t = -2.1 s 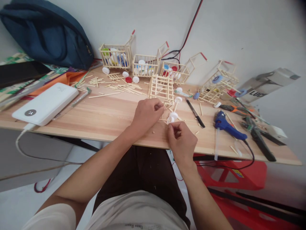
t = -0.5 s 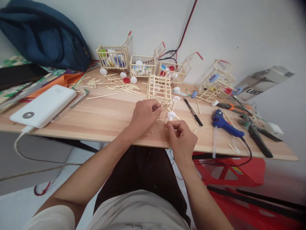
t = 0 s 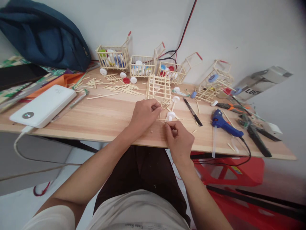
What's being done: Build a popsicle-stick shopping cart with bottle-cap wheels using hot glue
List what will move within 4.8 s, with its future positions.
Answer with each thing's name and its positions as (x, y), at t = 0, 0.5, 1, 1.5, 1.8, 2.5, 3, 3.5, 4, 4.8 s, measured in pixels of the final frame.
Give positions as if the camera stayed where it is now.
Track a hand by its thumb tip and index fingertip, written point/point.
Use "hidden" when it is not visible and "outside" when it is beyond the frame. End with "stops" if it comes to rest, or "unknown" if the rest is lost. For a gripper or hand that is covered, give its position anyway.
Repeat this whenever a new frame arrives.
short wooden stick: hidden hidden hidden (176, 122) (201, 107) (188, 110) (193, 108) hidden hidden hidden
right hand: (168, 126)/(166, 127) (167, 126)/(165, 126) (168, 125)/(165, 126) (177, 122)/(175, 124) (205, 111)/(205, 112) (191, 111)/(191, 111) (190, 107)/(186, 106) (165, 122)/(165, 115) (166, 122)/(163, 121) (168, 119)/(164, 115)

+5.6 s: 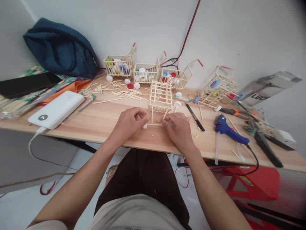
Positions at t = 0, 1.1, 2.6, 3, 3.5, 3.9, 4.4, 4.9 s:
stick axle with two white bottle-cap wheels and a strut: (154, 125) (156, 125) (161, 99) stops
short wooden stick: (164, 116) (164, 115) (167, 90) stops
left hand: (148, 118)/(147, 117) (150, 124)/(153, 123) (156, 98)/(156, 96) (156, 99)/(157, 98) (157, 99)/(156, 96) stops
right hand: (163, 121)/(164, 124) (163, 120)/(163, 124) (168, 95)/(167, 100) (168, 97)/(167, 102) stops

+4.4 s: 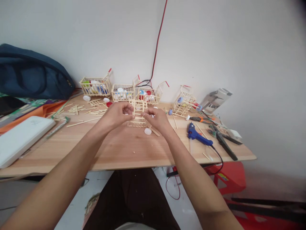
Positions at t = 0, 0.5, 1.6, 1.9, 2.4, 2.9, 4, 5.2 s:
stick axle with two white bottle-cap wheels and a strut: (138, 118) (138, 119) (137, 120) (136, 124) (134, 136) (133, 143) (103, 129) (105, 124)
short wooden stick: (143, 109) (143, 108) (143, 110) (142, 112) (141, 122) (156, 108) (153, 130) (142, 112)
left hand: (135, 117)/(133, 113) (135, 118)/(133, 114) (132, 120)/(131, 115) (130, 123)/(130, 119) (127, 135)/(126, 132) (124, 143)/(124, 140) (97, 129)/(95, 125) (133, 101)/(137, 100)
right hand: (143, 114)/(144, 118) (143, 115)/(144, 119) (143, 116)/(145, 119) (143, 117)/(145, 120) (140, 122)/(143, 126) (152, 115)/(154, 116) (151, 133)/(154, 136) (142, 113)/(145, 119)

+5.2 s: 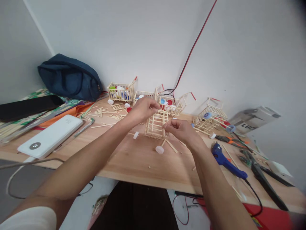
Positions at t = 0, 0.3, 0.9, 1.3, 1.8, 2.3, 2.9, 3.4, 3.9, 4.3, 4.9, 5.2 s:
left hand: (155, 111)/(159, 110) (156, 113)/(160, 114) (157, 112)/(159, 114) (159, 113)/(161, 117) stops
right hand: (164, 126)/(166, 132) (164, 126)/(170, 132) (166, 125)/(167, 131) (166, 125)/(167, 132) (166, 124)/(165, 131) (166, 123)/(167, 130) (167, 121)/(169, 129) (169, 120)/(170, 122) (168, 120)/(170, 121) (170, 119)/(170, 121) (173, 118)/(170, 117) (173, 112)/(169, 107)

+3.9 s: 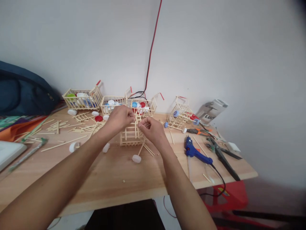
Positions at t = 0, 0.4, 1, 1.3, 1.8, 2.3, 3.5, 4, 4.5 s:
left hand: (132, 119)/(132, 122) (133, 119)/(133, 121) (132, 119)/(133, 122) (132, 120)/(132, 123) (130, 120)/(130, 124) (130, 120)/(131, 124) (131, 119)/(132, 122) (125, 112)/(129, 113) (118, 116)/(122, 116)
right hand: (139, 125)/(141, 126) (141, 124)/(142, 126) (144, 123)/(142, 122) (143, 116)/(139, 112) (139, 115)/(134, 111) (138, 115)/(134, 112) (136, 116)/(135, 117) stops

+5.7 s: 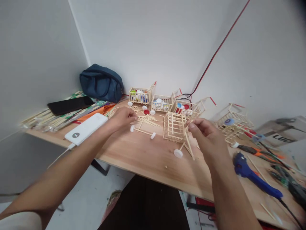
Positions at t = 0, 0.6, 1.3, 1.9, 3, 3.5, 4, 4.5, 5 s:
stick axle with two white bottle-cap wheels and a strut: (143, 132) (143, 135) (165, 149) (181, 134) (184, 132) (184, 133) (184, 131) (178, 130) (183, 133)
short wooden stick: (189, 143) (180, 156) (185, 142) (197, 136) (203, 142) (199, 146) (199, 150) (203, 153) (207, 163)
left hand: (137, 118)/(136, 121) (140, 127)/(138, 129) (163, 134)/(157, 140) (179, 122)/(173, 128) (177, 123)/(176, 127) (177, 124)/(175, 129) (175, 123)/(175, 126) (173, 120)/(170, 123) (181, 124)/(175, 125)
right hand: (189, 125)/(189, 126) (179, 137)/(179, 139) (184, 126)/(185, 129) (196, 120)/(196, 122) (209, 131)/(207, 134) (205, 134)/(201, 138) (205, 135)/(203, 139) (205, 133)/(201, 137) (198, 135)/(191, 138)

